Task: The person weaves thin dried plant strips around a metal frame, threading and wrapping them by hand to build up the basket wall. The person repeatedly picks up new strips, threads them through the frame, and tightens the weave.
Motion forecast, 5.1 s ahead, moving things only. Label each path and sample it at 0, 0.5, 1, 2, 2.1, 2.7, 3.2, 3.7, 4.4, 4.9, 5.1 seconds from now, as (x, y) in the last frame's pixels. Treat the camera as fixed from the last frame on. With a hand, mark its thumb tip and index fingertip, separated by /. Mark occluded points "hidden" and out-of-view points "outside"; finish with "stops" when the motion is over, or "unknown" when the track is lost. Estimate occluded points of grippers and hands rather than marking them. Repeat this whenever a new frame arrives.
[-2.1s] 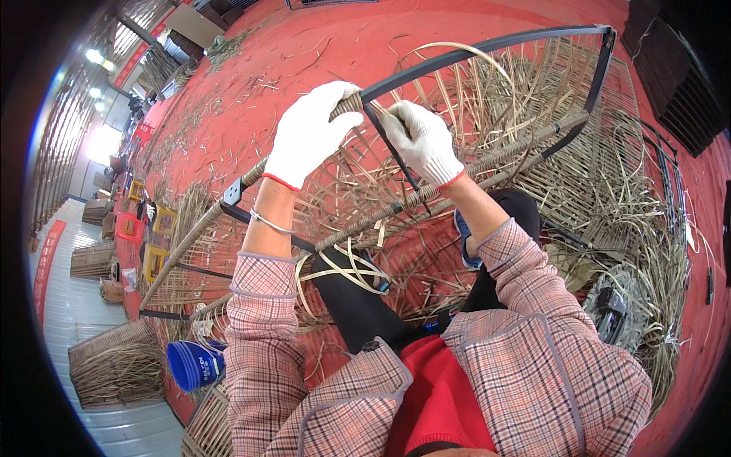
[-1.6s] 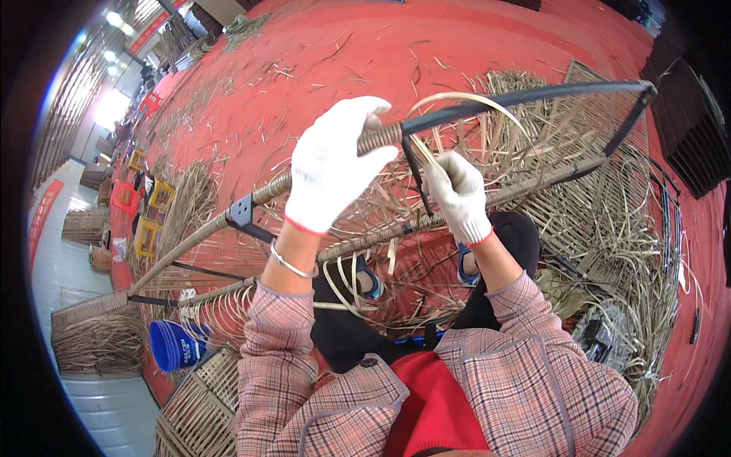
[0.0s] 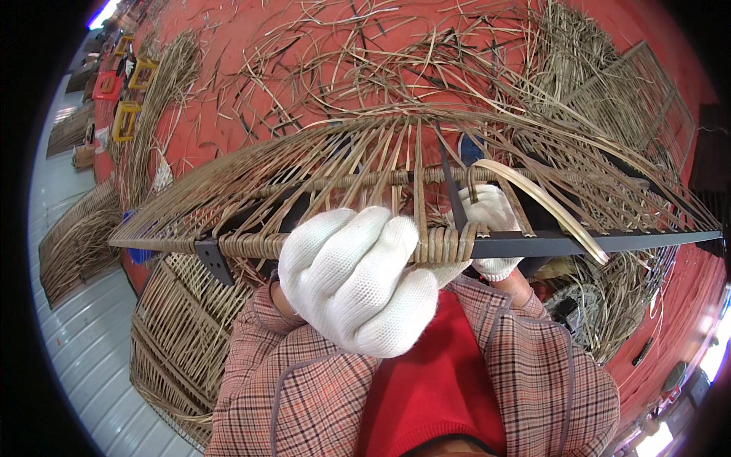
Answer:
partly woven black metal basket frame: (440, 177) (447, 184) (460, 197) (472, 185) (471, 182) (454, 174) (446, 159) (449, 144) (446, 145) (446, 147) (441, 142)
long tan weaving strip: (525, 185) (563, 142) (577, 158) (608, 101) (608, 96) (562, 56) (527, 142) (521, 185) (567, 13) outside (619, 36)
left hand: (458, 252)/(433, 264) (435, 243)/(468, 227) (456, 212)/(462, 196) (480, 143)/(475, 117) (478, 140)/(473, 114) (481, 109)/(476, 71) (473, 62)/(469, 32) (454, 44)/(457, 22) (478, 73)/(468, 26) (479, 67)/(479, 31) (462, 58)/(463, 23)
right hand: (445, 232)/(452, 213) (448, 220)/(481, 182) (458, 227)/(475, 221) (472, 132)/(472, 116) (471, 135)/(469, 112) (423, 108)/(444, 90) (538, 179)/(560, 150) (673, 193)/(589, 232) unknown

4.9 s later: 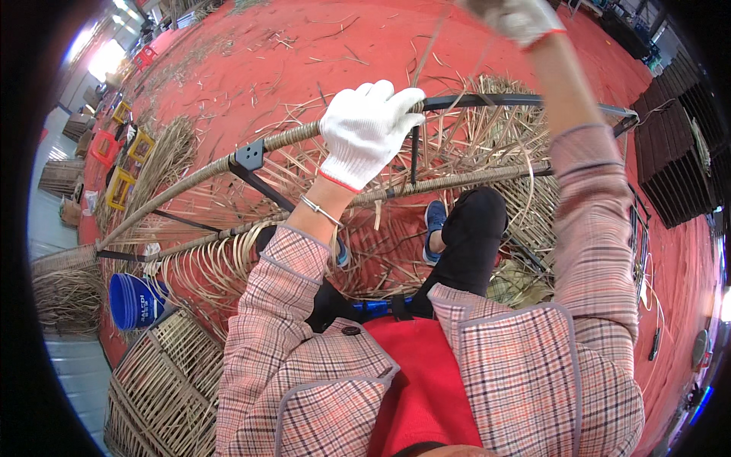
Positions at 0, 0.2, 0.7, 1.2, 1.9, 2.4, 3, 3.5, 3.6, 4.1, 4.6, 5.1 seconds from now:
partly woven black metal basket frame: (411, 166) (408, 168) (401, 165) (407, 159) (398, 157) (401, 159) (389, 146) (383, 145) (384, 142) (392, 141) (396, 141) (398, 147)
long tan weaving strip: (436, 37) (519, 80) (428, 124) (404, 118) (460, 80) (402, 136) (391, 162) (387, 162) (387, 161) (388, 168) (396, 173) (403, 171)
left hand: (421, 118)/(418, 97) (412, 117)/(410, 97) (394, 102)/(387, 86) (388, 101)/(390, 83) (387, 156)/(391, 142) (393, 168)/(409, 156) (389, 145)/(393, 142) (385, 131)/(386, 129) (385, 129)/(384, 126) (390, 135)/(390, 132) stops
right hand: outside (666, 40)/(649, 28) (446, 154)/(435, 135) (403, 112)/(397, 103) (403, 156)/(403, 160) (412, 174)/(410, 178) (409, 183)/(407, 178) (396, 169)/(393, 168) (391, 170)/(388, 172) (396, 202)/(398, 204) (400, 216)/(400, 204) (409, 209)/(411, 210)

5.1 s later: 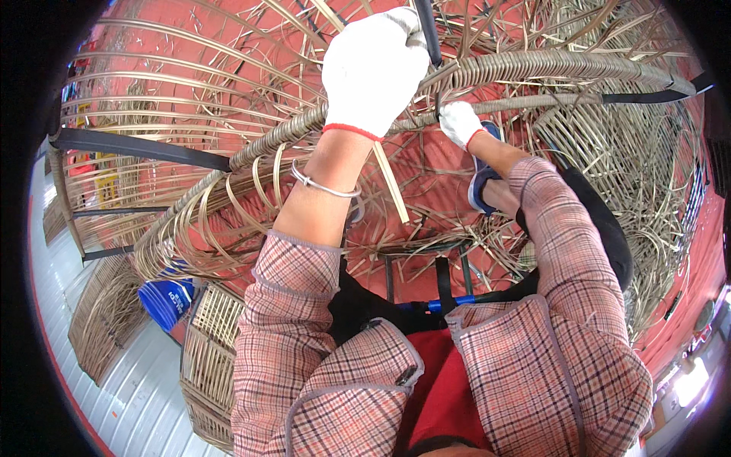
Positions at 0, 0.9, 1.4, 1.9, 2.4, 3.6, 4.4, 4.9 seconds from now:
partly woven black metal basket frame: (432, 66) (437, 72) (436, 65) (455, 80) (427, 63) (416, 67) (425, 60) (432, 61)
long tan weaving strip: (436, 82) (446, 88) (433, 122) (440, 132) (433, 119) (433, 133) (431, 128) (430, 123)
left hand: (415, 45)/(419, 37) (420, 50)/(420, 46) (417, 31)/(412, 21) (395, 62)/(418, 42) (440, 180)/(411, 142) (413, 141)/(419, 136) (409, 141)/(400, 96) (429, 136)/(418, 78)
right hand: (445, 121)/(448, 121) (437, 135)/(438, 128) (446, 144)/(452, 147) (456, 125)/(460, 106) (445, 92)/(450, 81) (438, 100)/(434, 88) (445, 100)/(443, 90) (449, 93)/(439, 80)

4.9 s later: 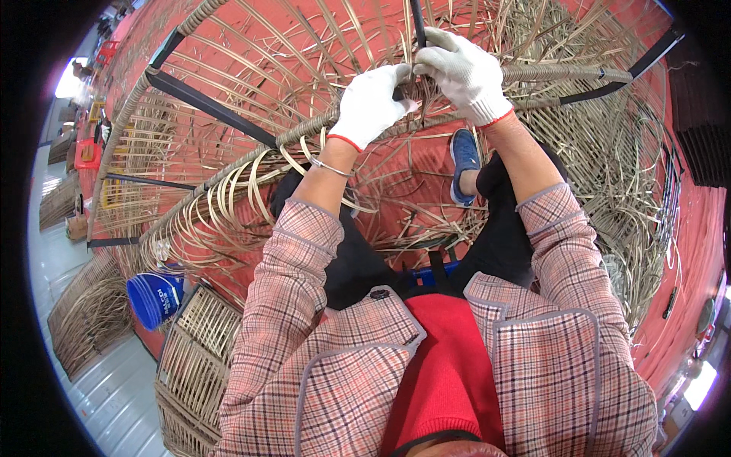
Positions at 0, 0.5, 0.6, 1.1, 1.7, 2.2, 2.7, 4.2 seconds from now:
partly woven black metal basket frame: (413, 51) (413, 50) (415, 49) (415, 51) (427, 61) (426, 72) (422, 60) (422, 84)
long tan weaving strip: (413, 89) (410, 90) (412, 89) (411, 92) (418, 94) (418, 110) (420, 101) (429, 110)
left hand: (413, 103)/(406, 68) (400, 93)/(391, 85) (398, 94)/(391, 87) (404, 99)/(398, 87) (402, 98)/(408, 92) (404, 110)/(407, 104) (420, 114)/(421, 88) (416, 85)/(416, 85)
right hand: (423, 64)/(416, 57) (423, 63)/(420, 55) (423, 63)/(420, 56) (422, 66)/(419, 56) (430, 86)/(427, 77) (426, 99)/(425, 90) (421, 83)/(416, 73) (435, 118)/(433, 113)

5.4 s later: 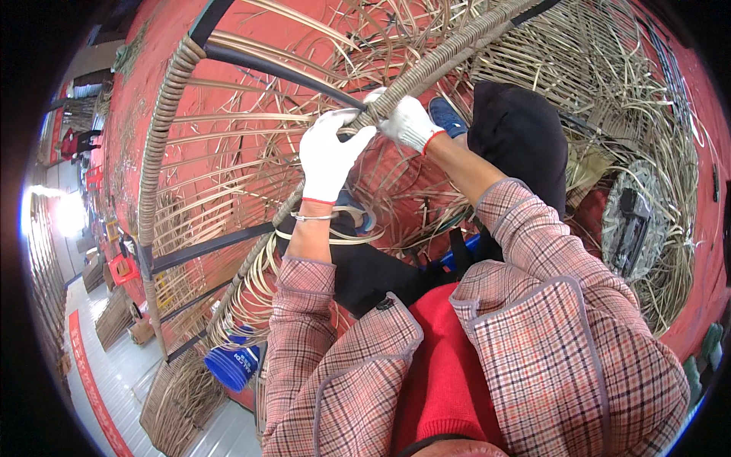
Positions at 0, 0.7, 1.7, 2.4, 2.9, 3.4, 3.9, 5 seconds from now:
partly woven black metal basket frame: (354, 105) (354, 102) (355, 104) (356, 98) (335, 83) (317, 69) (325, 66) (324, 69)
long tan weaving strip: (371, 118) (372, 119) (376, 118) (379, 120) (362, 97) (341, 85) (346, 79) (349, 87)
black staple gun: (629, 232) (629, 232) (629, 232) (629, 232) (629, 232) (632, 211) (660, 176) (391, 143)
left hand: (371, 130)/(354, 115) (370, 128)/(356, 111) (370, 125)/(345, 112) (371, 127)/(363, 110) (357, 98)/(349, 93) (335, 76)/(330, 74) (337, 71)/(334, 69) (339, 77)/(335, 76)
right hand: (372, 116)/(367, 104) (383, 129)/(389, 128) (375, 122)/(379, 117) (388, 134)/(392, 145) (412, 81)/(409, 84) (619, 228)/(641, 222) (636, 181)/(640, 181) (417, 160)/(409, 115)

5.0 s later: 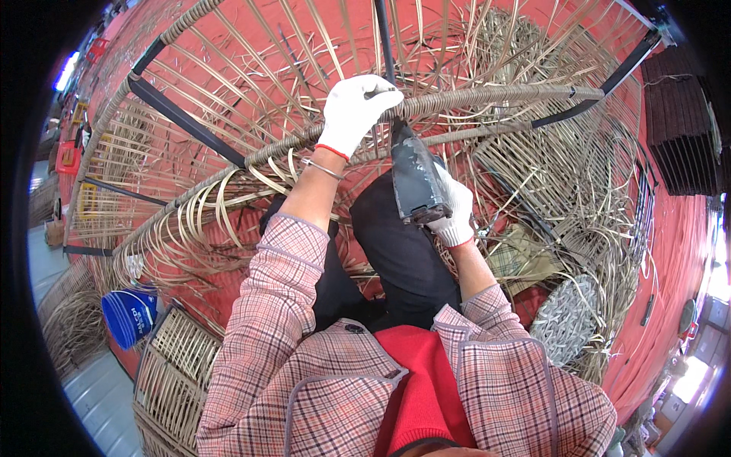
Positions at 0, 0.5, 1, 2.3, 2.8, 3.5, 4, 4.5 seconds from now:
partly woven black metal basket frame: (388, 82) (389, 79) (386, 74) (357, 121) (360, 120) (350, 169) (344, 154) (341, 152)
black staple gun: (417, 177) (418, 175) (533, 242) (590, 378) hidden hidden hidden hidden
second tan weaving strip: hidden hidden hidden (391, 51) outside (421, 58) (357, 27) (367, 34)
left hand: (397, 96)/(392, 93) (400, 96)/(393, 94) (392, 107)/(376, 84) (380, 170)/(356, 135) (376, 167)/(354, 131) (312, 44)/(294, 1) (326, 40)/(324, 15) (326, 35)/(334, 2)
right hand: (411, 202)/(427, 161) (416, 185)/(427, 160) (515, 248)/(530, 223) (378, 65)/(387, 34) outside (446, 98)/(460, 78) (356, 42)/(356, 26) (372, 42)/(378, 35)

